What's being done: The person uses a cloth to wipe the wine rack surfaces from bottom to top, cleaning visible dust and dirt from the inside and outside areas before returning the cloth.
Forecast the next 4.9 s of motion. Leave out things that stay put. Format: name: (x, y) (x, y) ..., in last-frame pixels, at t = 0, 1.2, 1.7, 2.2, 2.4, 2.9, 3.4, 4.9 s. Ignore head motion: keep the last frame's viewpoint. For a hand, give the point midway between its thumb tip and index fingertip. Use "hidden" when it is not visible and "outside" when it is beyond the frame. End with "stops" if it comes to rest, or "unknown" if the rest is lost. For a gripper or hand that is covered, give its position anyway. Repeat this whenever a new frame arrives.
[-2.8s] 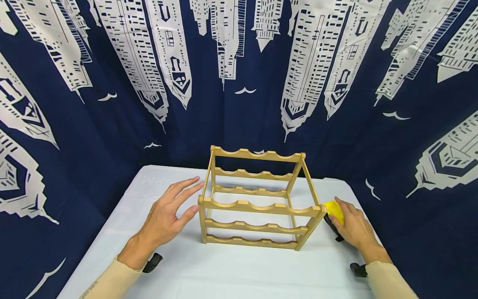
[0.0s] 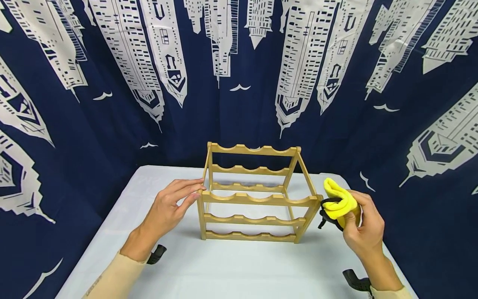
yellow and black cloth: (339, 205) (232, 239) (212, 235) (211, 243) (212, 242) (211, 248) (223, 250) (294, 240)
right hand: (351, 199) (240, 235) (220, 233) (218, 240) (219, 240) (218, 248) (228, 244) (299, 233)

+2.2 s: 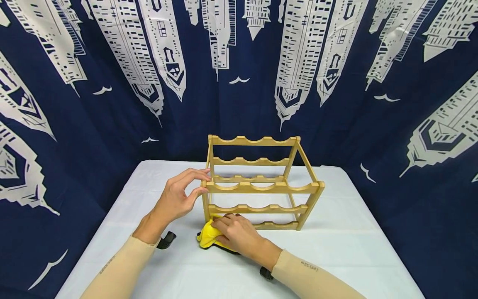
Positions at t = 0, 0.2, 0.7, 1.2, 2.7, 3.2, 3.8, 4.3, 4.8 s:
yellow and black cloth: (212, 235) (212, 234) (212, 240) (224, 242) (294, 231) (280, 230) (241, 228) (218, 230) (214, 228)
right hand: (218, 232) (219, 232) (218, 239) (229, 236) (298, 225) (286, 224) (247, 224) (224, 226) (223, 227)

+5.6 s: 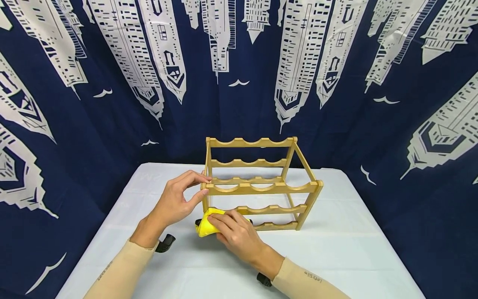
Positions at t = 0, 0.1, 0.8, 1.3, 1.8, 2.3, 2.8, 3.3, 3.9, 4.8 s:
yellow and black cloth: (212, 223) (214, 222) (245, 219) (264, 218) (296, 216) (294, 209) (274, 215) (248, 218) (235, 211) (213, 217)
right hand: (219, 223) (221, 222) (251, 219) (271, 219) (302, 217) (306, 207) (283, 207) (255, 208) (240, 210) (220, 206)

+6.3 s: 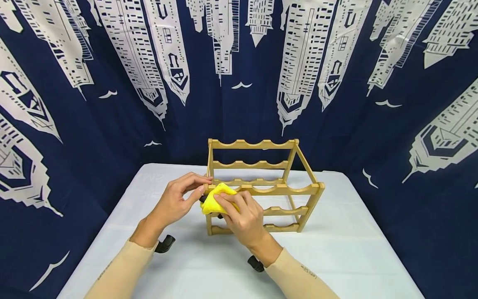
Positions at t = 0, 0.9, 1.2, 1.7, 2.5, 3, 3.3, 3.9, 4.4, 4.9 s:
yellow and black cloth: (219, 199) (270, 196) (284, 194) (305, 190) (266, 191) (236, 191) (217, 194) (219, 193) (278, 176) (340, 165)
right hand: (222, 198) (276, 194) (294, 194) (316, 188) (275, 190) (244, 189) (225, 192) (225, 187) (287, 166) (349, 155)

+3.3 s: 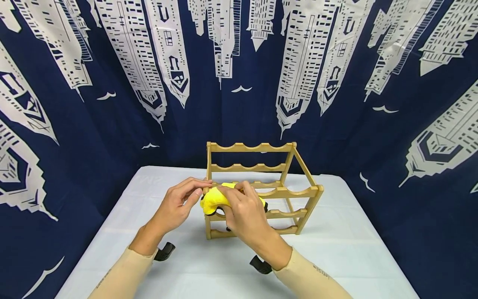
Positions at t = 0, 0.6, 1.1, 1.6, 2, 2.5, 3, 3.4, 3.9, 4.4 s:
yellow and black cloth: (218, 198) (220, 197) (280, 180) (339, 169) (311, 195) (275, 191) (259, 191) (248, 190) (241, 190) (244, 192)
right hand: (226, 195) (226, 191) (288, 170) (348, 158) (316, 185) (282, 190) (263, 187) (257, 186) (248, 190) (251, 195)

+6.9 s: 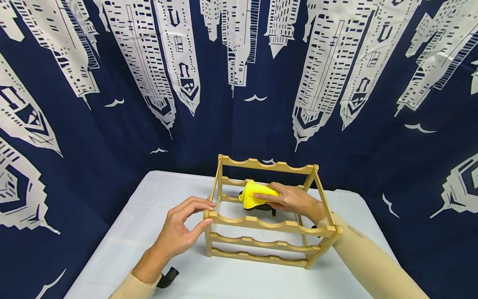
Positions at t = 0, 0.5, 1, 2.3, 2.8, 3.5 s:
yellow and black cloth: (257, 195) (258, 188) (270, 189) (253, 172) (275, 174) (292, 190)
right hand: (269, 201) (270, 193) (283, 195) (264, 178) (283, 180) (299, 194)

